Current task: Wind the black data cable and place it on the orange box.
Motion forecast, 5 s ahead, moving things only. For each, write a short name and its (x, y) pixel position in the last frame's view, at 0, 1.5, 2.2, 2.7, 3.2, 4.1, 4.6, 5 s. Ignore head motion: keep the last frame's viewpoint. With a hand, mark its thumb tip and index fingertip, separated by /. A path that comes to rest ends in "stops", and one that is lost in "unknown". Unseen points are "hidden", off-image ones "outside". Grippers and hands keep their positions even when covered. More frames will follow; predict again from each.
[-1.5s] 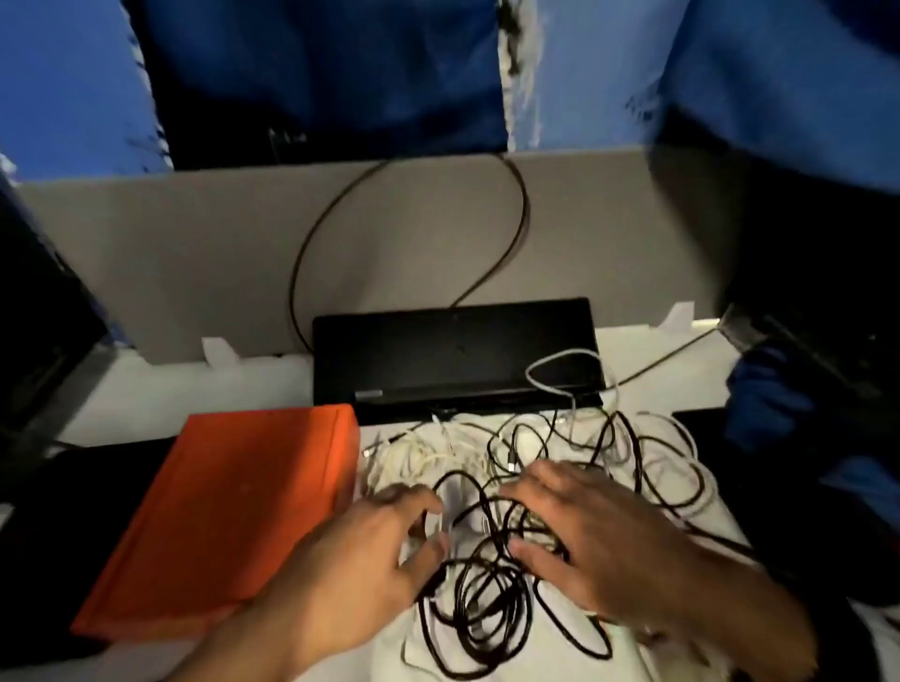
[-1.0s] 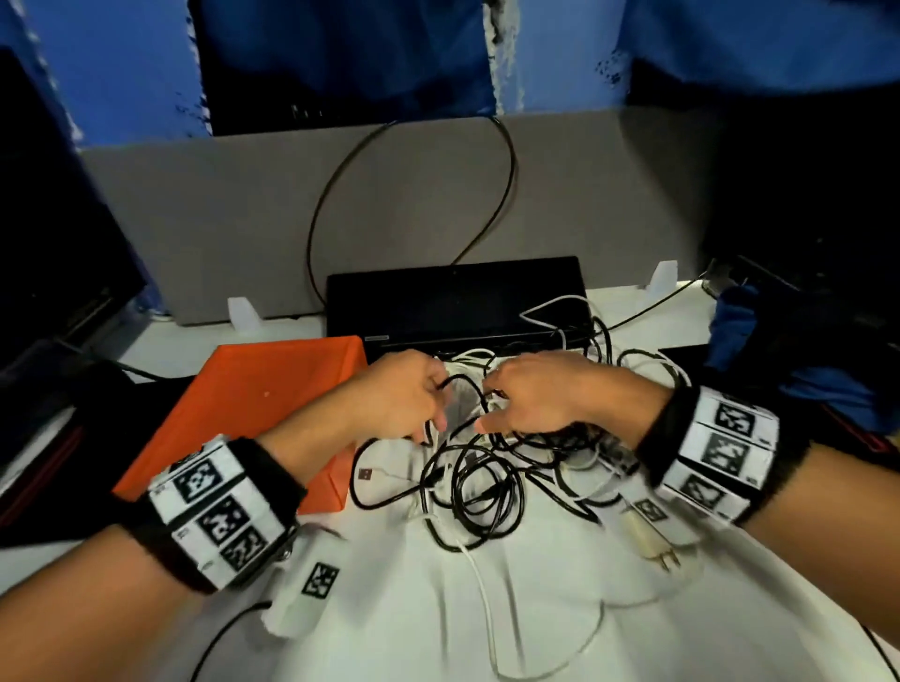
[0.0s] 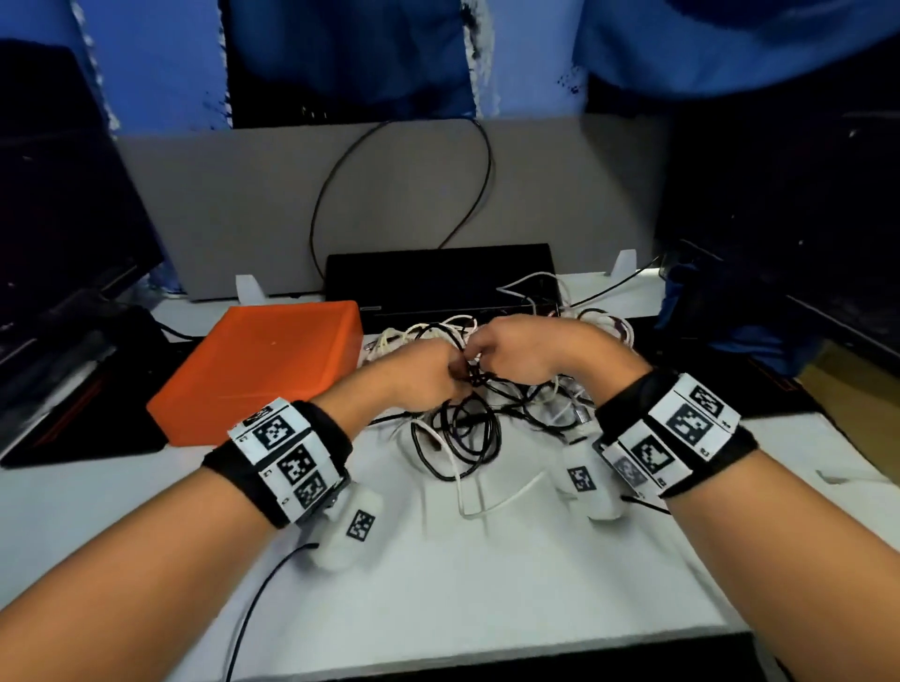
black data cable: (463, 426) (432, 240) (452, 186) (449, 177) (461, 157) (452, 216) (533, 305) (502, 316)
cream-white USB cable: (397, 340) (397, 340) (397, 340) (397, 340) (397, 340) (397, 340) (414, 351) (420, 279)
white data cable: (451, 364) (451, 364) (451, 364) (451, 364) (451, 364) (451, 364) (451, 364) (461, 294)
left hand: (467, 387)/(453, 390) (405, 197)/(395, 230) (393, 176)/(399, 199) (374, 162)/(386, 179) (460, 210)/(450, 205) (454, 212)/(468, 204) (449, 340)/(450, 325) (437, 239)/(445, 223)
right hand: (492, 359)/(463, 366) (476, 217)/(468, 231) (480, 179)/(467, 192) (496, 186)/(494, 211) (477, 189)/(462, 208) (436, 250)/(444, 208) (538, 226)/(544, 200) (434, 232)/(447, 174)

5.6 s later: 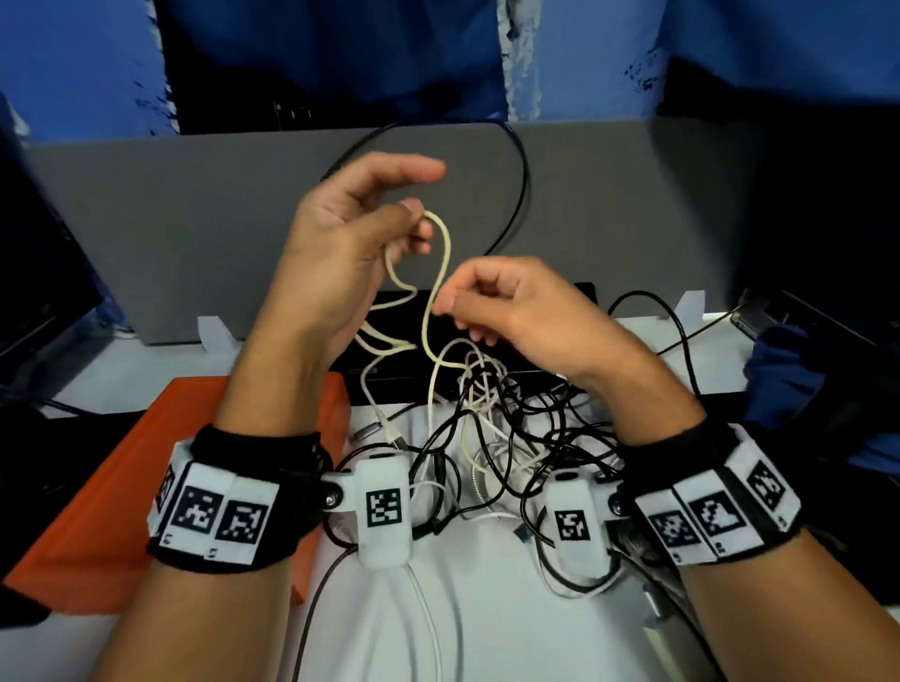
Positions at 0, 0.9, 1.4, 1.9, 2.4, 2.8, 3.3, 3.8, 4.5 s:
cream-white USB cable: (429, 288) (418, 169) (437, 258) (456, 228) (456, 223) (463, 243) (474, 255) (478, 207) (395, 272)
left hand: (417, 217)/(431, 179) (282, 135)/(285, 215) (431, 184)/(418, 282) (417, 246)/(408, 282) (446, 286)/(445, 305) (449, 264)/(448, 250) (407, 214)/(412, 252) (433, 216)/(455, 251) (400, 175)/(431, 162)
right hand: (449, 304)/(443, 314) (538, 215)/(558, 254) (443, 234)/(421, 230) (610, 156)/(586, 178) (611, 206)/(617, 163) (461, 248)/(443, 258) (521, 305)/(519, 227) (518, 212)/(485, 202) (401, 330)/(443, 355)

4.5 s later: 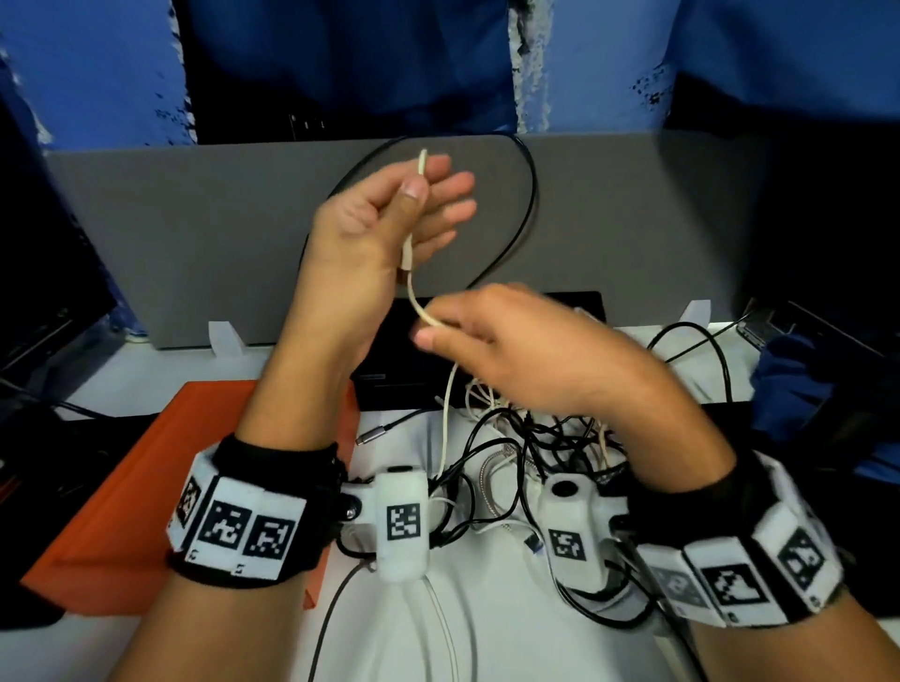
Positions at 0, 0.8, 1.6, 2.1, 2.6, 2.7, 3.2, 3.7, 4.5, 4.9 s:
cream-white USB cable: (413, 281) (492, 261) (448, 231) (500, 269) (495, 257) (499, 257) (453, 212) (506, 264) (488, 233) (427, 205)
left hand: (417, 186)/(447, 174) (467, 237)/(483, 278) (404, 160)/(447, 156) (474, 257)/(499, 286) (478, 234)/(500, 266) (482, 229)/(524, 260) (440, 179)/(489, 189) (495, 245)/(527, 283) (478, 199)/(524, 218) (433, 175)/(465, 158)
right hand: (416, 337)/(457, 362) (504, 201)/(505, 254) (461, 273)/(469, 297) (539, 244)/(509, 240) (508, 194)/(505, 236) (516, 195)/(511, 233) (479, 284)/(478, 301) (519, 220)/(548, 228) (523, 178)/(495, 203) (443, 305)/(457, 328)

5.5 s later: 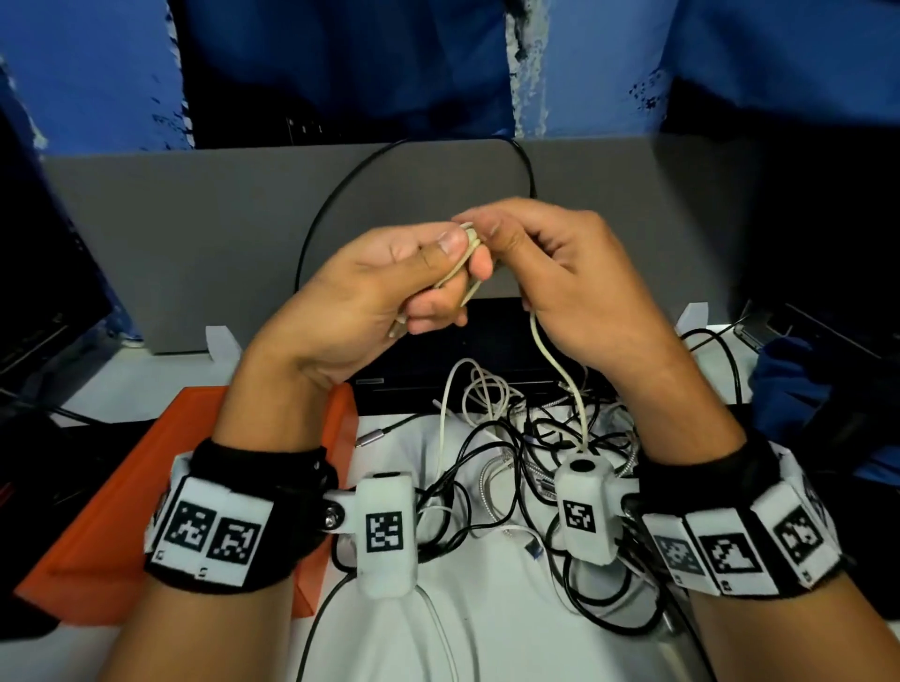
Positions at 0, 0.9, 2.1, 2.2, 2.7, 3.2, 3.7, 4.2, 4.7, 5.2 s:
cream-white USB cable: (467, 260) (443, 204) (502, 250) (503, 260) (477, 224) (487, 253) (494, 231) (470, 267) (503, 246) (488, 237)
left hand: (461, 239)/(493, 280) (446, 189)/(483, 193) (483, 238)/(522, 249) (486, 224)/(523, 260) (442, 186)/(465, 231) (462, 256)/(461, 262) (484, 208)/(478, 205) (457, 260)/(488, 228) (478, 205)/(478, 258) (457, 193)/(460, 250)
right hand: (480, 216)/(459, 234) (457, 309)/(490, 338) (526, 172)/(525, 241) (510, 187)/(523, 251) (509, 184)/(474, 223) (514, 205)/(506, 257) (517, 192)/(501, 241) (479, 218)/(472, 261) (522, 198)/(490, 223) (529, 228)/(519, 235)

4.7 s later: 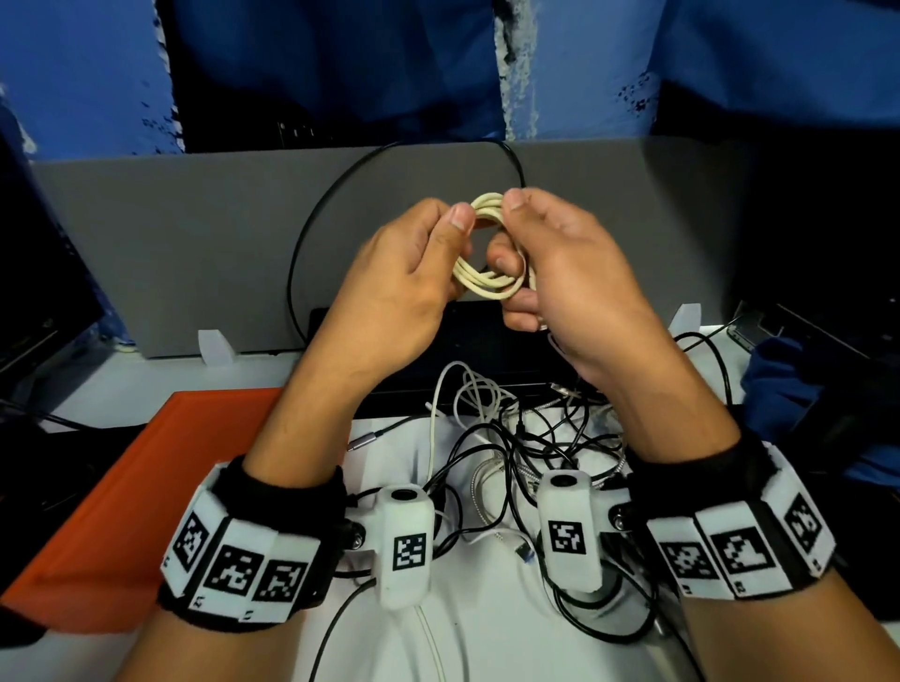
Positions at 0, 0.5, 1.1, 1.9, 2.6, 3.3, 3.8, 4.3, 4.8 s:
cream-white USB cable: (489, 249) (473, 239) (448, 226) (455, 227) (453, 222) (430, 224) (432, 239) (416, 247) (422, 250)
left hand: (463, 208)/(464, 261) (441, 197)/(445, 254) (428, 181)/(435, 236) (412, 184)/(435, 236) (468, 250)/(451, 195) (440, 239)/(446, 203) (415, 224)/(434, 230) (401, 225)/(416, 210) (398, 224)/(405, 215)
right hand: (507, 201)/(475, 226) (515, 230)/(505, 238) (473, 193)/(461, 226) (452, 276)/(445, 241) (463, 244)/(468, 210) (448, 259)/(453, 228) (457, 262)/(459, 237) (466, 255)/(444, 258) (478, 253)/(465, 272)

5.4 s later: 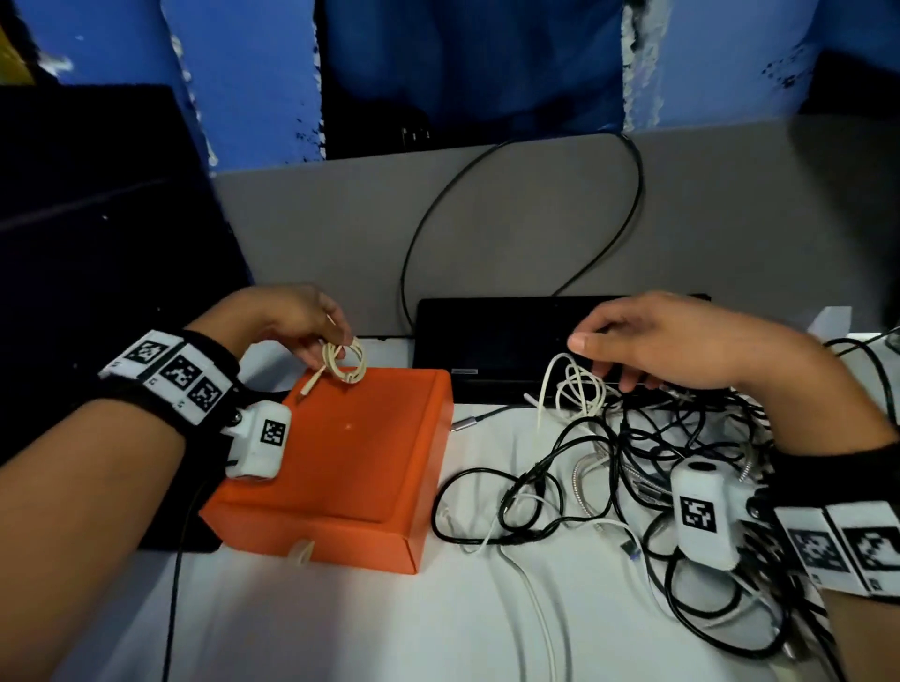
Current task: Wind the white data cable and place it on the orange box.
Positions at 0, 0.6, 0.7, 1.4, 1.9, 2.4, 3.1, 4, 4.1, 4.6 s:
cream-white USB cable: (342, 361) (323, 379) (324, 380) (346, 380) (346, 380) (346, 380) hidden hidden hidden hidden
white data cable: (574, 389) (574, 389) (569, 391) (575, 374) (569, 391) (587, 392) (578, 117) (704, 278) (722, 279) (736, 280)
left hand: (337, 344)/(341, 343) (320, 362)/(324, 361) (322, 362)/(324, 361) (530, 303)/(515, 325) (594, 385)/(601, 365) (601, 408)/(566, 398) (555, 115)/(557, 163) (654, 235)/(669, 226) (665, 222)/(679, 240) (652, 221)/(673, 242)
right hand: (565, 337)/(569, 353) (550, 366)/(539, 339) (554, 370)/(532, 352) (562, 326)/(558, 332) (643, 413)/(640, 391) (621, 383)/(637, 387) (695, 153)/(700, 186) (646, 176)/(666, 180) (653, 172)/(669, 176) (669, 175)/(685, 183)

